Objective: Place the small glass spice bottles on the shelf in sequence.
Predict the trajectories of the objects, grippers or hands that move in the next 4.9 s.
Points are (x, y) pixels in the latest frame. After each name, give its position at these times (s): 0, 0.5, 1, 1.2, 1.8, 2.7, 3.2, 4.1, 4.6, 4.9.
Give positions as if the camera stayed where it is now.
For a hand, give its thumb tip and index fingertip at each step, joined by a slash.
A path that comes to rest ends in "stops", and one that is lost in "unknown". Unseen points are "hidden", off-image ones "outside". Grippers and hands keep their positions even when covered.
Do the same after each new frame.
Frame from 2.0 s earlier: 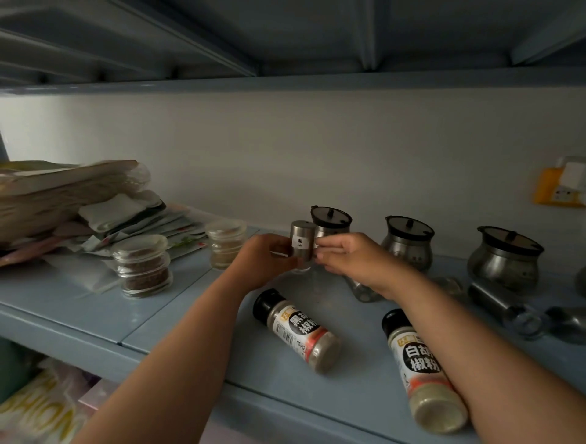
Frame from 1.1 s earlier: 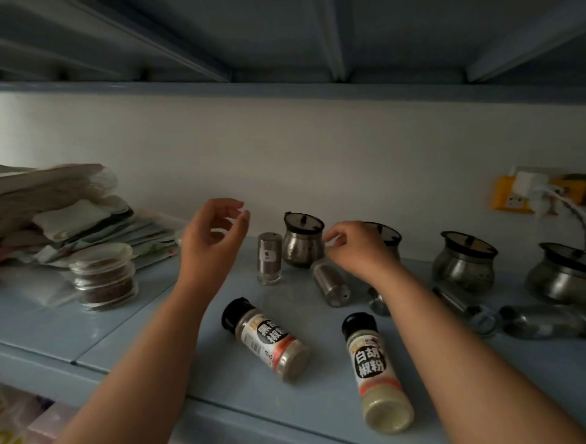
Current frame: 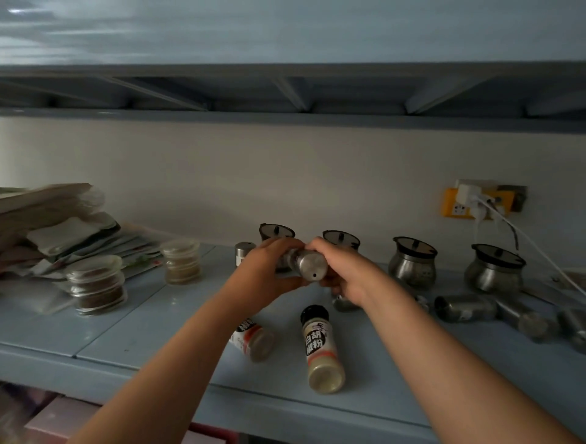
steel-sleeved glass shaker with black label and pale powder: (307, 264) (317, 243) (325, 230) (331, 226) (322, 227) (299, 263) stops
steel-sleeved glass shaker with black label and brown spice: (343, 301) (343, 301) (343, 301) (343, 301) (343, 301) (343, 301) (343, 301) (343, 301) (355, 287) (357, 268)
left hand: (308, 281)/(305, 244) (327, 256)/(316, 240) (336, 235)/(318, 235) (323, 235)/(321, 230) (315, 235)/(315, 226) (286, 262)/(286, 266) (285, 264)/(281, 271) (356, 276)/(350, 274) (353, 290)/(344, 276) (360, 275)/(360, 253)
right hand: (303, 247)/(305, 259) (331, 239)/(321, 233) (309, 251)/(324, 218) (321, 246)/(349, 216) (322, 244)/(326, 223) (292, 278)/(301, 273) (294, 273)/(305, 269) (360, 294)/(346, 270) (361, 292)/(346, 268) (365, 282)/(362, 262)

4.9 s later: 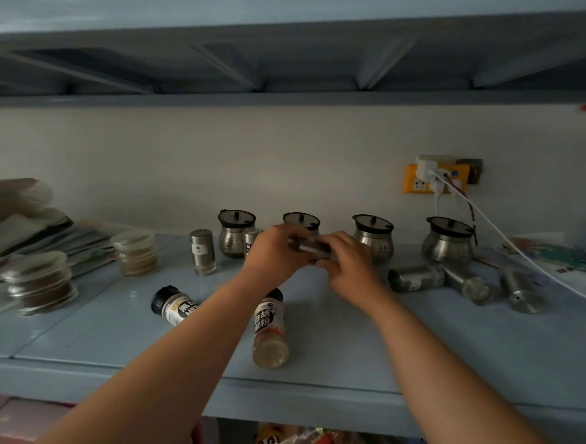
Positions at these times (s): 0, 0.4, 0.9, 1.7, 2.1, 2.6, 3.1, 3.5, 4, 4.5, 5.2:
steel-sleeved glass shaker with black label and brown spice: (309, 247) (323, 231) (324, 216) (340, 207) (324, 216) (315, 239) (314, 252) (313, 253) (315, 251) stops
left hand: (311, 254)/(311, 232) (327, 247)/(317, 218) (331, 236)/(326, 217) (342, 225)/(339, 202) (329, 232)/(313, 217) (312, 245)/(307, 242) (312, 263)/(301, 256) (307, 259)/(301, 255) (304, 247)/(288, 238) (362, 229)/(364, 216) (342, 256)/(341, 252)
right hand: (317, 260)/(316, 241) (326, 239)/(324, 219) (329, 235)/(330, 212) (340, 217)/(333, 198) (323, 226)/(328, 211) (314, 246)/(316, 236) (315, 259)/(315, 254) (314, 257)/(309, 252) (318, 251)/(317, 231) (373, 249)/(368, 250) (356, 284)/(364, 261)

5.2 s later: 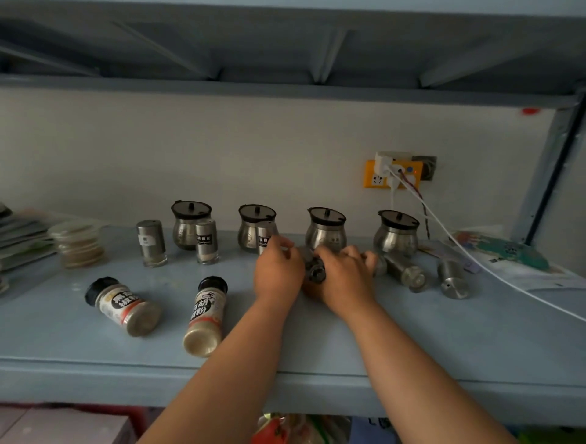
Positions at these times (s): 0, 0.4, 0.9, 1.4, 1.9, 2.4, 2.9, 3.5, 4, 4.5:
steel-sleeved glass spice shaker with etched lettering: (312, 265) (318, 244) (323, 225) (318, 214) (317, 217) (314, 223) (314, 233) (312, 245) (313, 244) (316, 244)
left hand: (290, 246)/(290, 242) (297, 246)/(290, 235) (317, 242)/(304, 215) (312, 224)/(309, 207) (314, 224)/(306, 212) (312, 229)/(314, 216) (311, 242)/(308, 234) (308, 254)/(310, 259) stops
right hand: (303, 274)/(313, 251) (316, 245)/(324, 238) (350, 218)/(346, 223) (340, 215)/(318, 224) (330, 225)/(312, 222) (318, 233)/(319, 224) (324, 248)/(322, 232) (317, 259)/(315, 247) (322, 257)/(320, 252) (322, 257)/(316, 255)

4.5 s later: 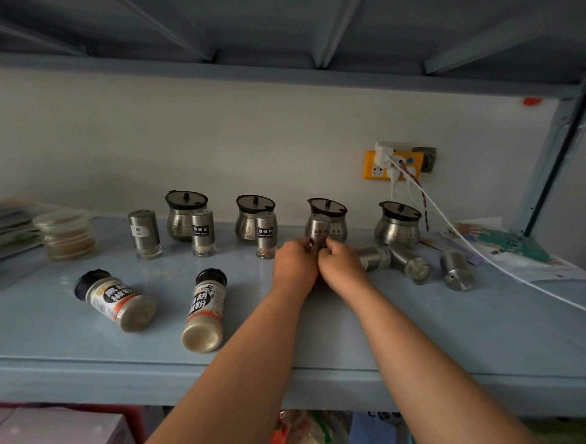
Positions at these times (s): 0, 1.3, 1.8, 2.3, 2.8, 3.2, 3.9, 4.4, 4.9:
steel-sleeved glass spice shaker with white label: (371, 258) (387, 255) (383, 248) (410, 218) (411, 206) (399, 211) (379, 229) (384, 238) (381, 237)
left hand: (313, 244)/(315, 251) (373, 265)/(367, 239) (378, 256)/(365, 237) (400, 242)/(370, 200) (387, 237)/(378, 216) (381, 241)/(372, 220) (368, 246)/(360, 239) (367, 248)/(367, 249) (363, 243)/(370, 252)
right hand: (324, 249)/(317, 246) (377, 265)/(368, 237) (375, 263)/(368, 238) (382, 241)/(382, 218) (391, 219)/(389, 208) (383, 225)/(395, 206) (380, 231)/(377, 229) (384, 238)/(379, 248) (382, 240)/(371, 249)

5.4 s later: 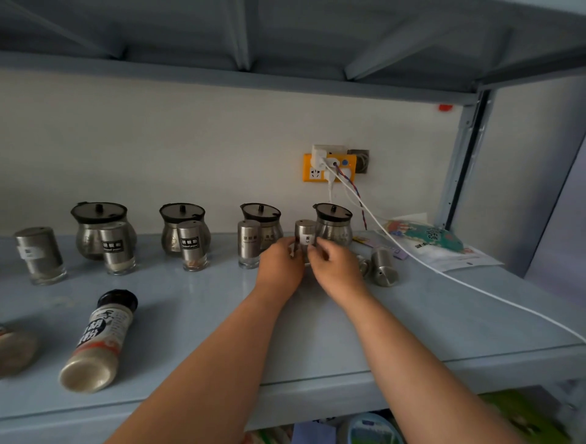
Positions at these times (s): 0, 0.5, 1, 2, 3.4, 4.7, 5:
steel-sleeved glass spice shaker with pink label: (362, 264) (362, 264) (362, 264) (358, 249) (359, 218) (362, 236) (361, 232)
left hand: (297, 248)/(302, 245) (312, 231)/(312, 228) (327, 246)/(329, 232) (339, 241)/(341, 241) (351, 235)/(348, 222) (359, 238)/(359, 250) (347, 240)/(355, 252)
right hand: (309, 244)/(306, 248) (319, 235)/(324, 255) (373, 242)/(369, 244) (342, 256)/(353, 239) (357, 227)/(366, 223) (374, 246)/(367, 236) (370, 247)/(372, 251)

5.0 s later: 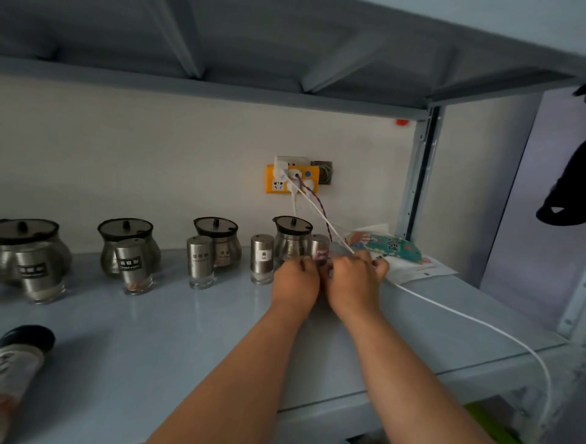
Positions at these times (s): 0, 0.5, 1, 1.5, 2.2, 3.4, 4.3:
steel-sleeved glass spice shaker with etched lettering: hidden hidden (345, 270) (352, 252) (347, 249) (324, 223) (360, 231)
left hand: (303, 255)/(313, 267) (309, 255)/(314, 258) (311, 252)/(319, 263) (321, 251)/(321, 267) (346, 261)/(343, 263) (319, 241)/(317, 224) (356, 250)/(354, 241)
right hand: (328, 261)/(330, 265) (321, 272)/(319, 268) (331, 273)/(353, 245) (332, 252)/(356, 235) (356, 225)/(365, 229) (319, 237)/(337, 214) (352, 241)/(362, 226)

